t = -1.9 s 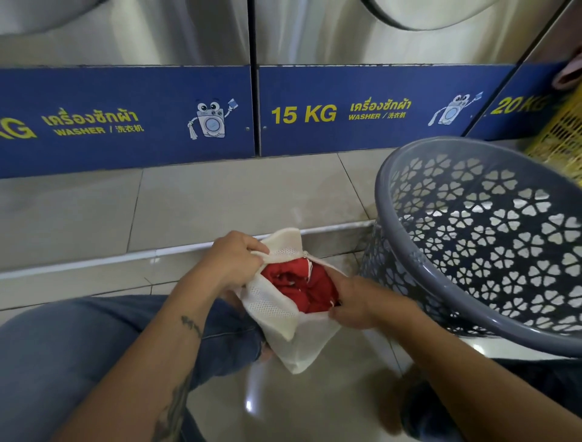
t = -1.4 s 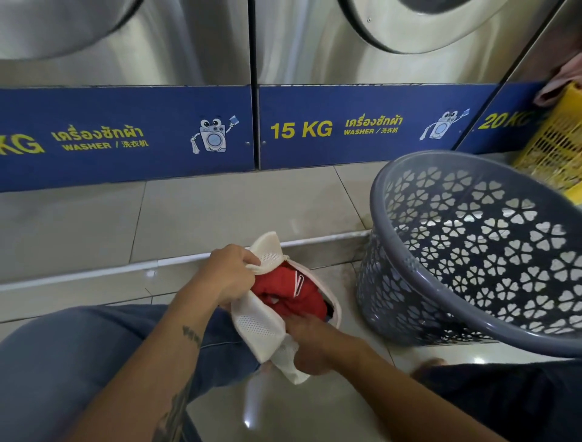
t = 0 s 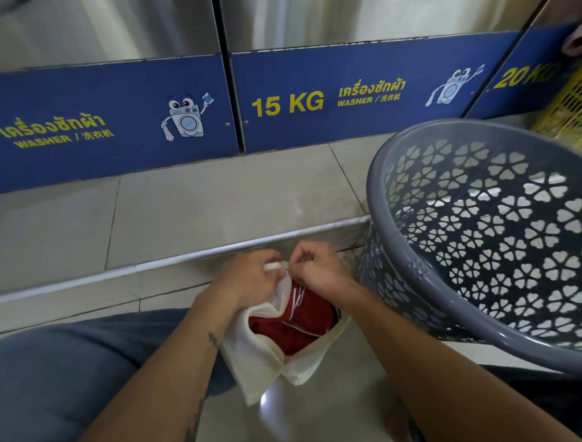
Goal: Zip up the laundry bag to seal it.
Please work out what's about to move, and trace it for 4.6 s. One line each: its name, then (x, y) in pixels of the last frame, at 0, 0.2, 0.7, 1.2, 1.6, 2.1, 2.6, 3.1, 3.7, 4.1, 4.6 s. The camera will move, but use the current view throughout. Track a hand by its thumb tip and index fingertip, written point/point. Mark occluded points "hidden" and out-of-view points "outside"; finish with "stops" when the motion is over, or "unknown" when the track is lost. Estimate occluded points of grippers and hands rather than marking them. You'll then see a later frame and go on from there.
white mesh laundry bag: (273, 337) (273, 338) (265, 323) (268, 317) (278, 321) (270, 327) (246, 303) (227, 331) (235, 361) (239, 351) (239, 342)
left hand: (283, 269)/(286, 258) (280, 275)/(285, 280) (246, 251)/(258, 251) (221, 258)/(220, 241) (268, 285)/(257, 241) (259, 322)/(239, 288) (213, 317)/(215, 302) (206, 356)/(224, 331) (244, 350)/(248, 357) (240, 348)/(248, 349) (231, 329)/(242, 340)
right hand: (291, 272)/(289, 271) (293, 272)/(291, 274) (302, 287)/(304, 290) (323, 364)/(322, 371) (326, 352)/(320, 356) (295, 287)/(298, 279) (232, 340)/(233, 344) (238, 327)/(228, 339) (249, 349)/(238, 357) (245, 354)/(241, 362) (257, 363)/(251, 366)

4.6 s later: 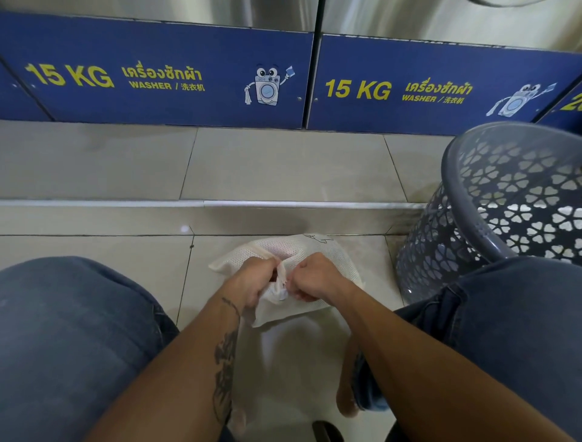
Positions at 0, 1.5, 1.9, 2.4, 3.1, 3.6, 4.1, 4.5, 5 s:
left hand: (279, 263)/(286, 275) (276, 275)/(282, 268) (281, 277)/(283, 271) (282, 276)/(281, 271) (284, 281)/(285, 273) (285, 276)/(285, 268) (288, 276)/(296, 271) (295, 278)/(298, 276) (291, 287)/(298, 284)
right hand: (299, 290)/(293, 292) (280, 286)/(279, 277) (285, 290)/(286, 287) (285, 292)/(282, 290) (285, 289)/(283, 290) (288, 288)/(286, 289) (295, 284)/(293, 284) (298, 284)/(297, 283) (302, 281)/(299, 282)

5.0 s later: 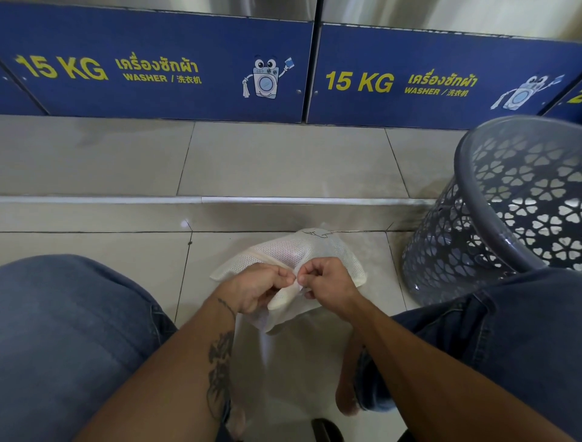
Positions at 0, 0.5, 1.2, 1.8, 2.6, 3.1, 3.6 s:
white mesh laundry bag: (291, 270) (291, 271) (289, 270) (291, 270) (260, 263) (266, 264) (281, 188)
left hand: (290, 286)/(297, 283) (292, 278)/(293, 276) (286, 280)/(292, 277) (275, 272)/(280, 265) (206, 228)/(209, 219) (246, 281)/(239, 249) (240, 195)/(242, 171)
right hand: (301, 280)/(299, 281) (300, 287)/(297, 286) (296, 301)/(288, 284) (303, 299)/(300, 296) (307, 245)/(322, 229) (290, 267)/(314, 242) (316, 205)/(341, 171)

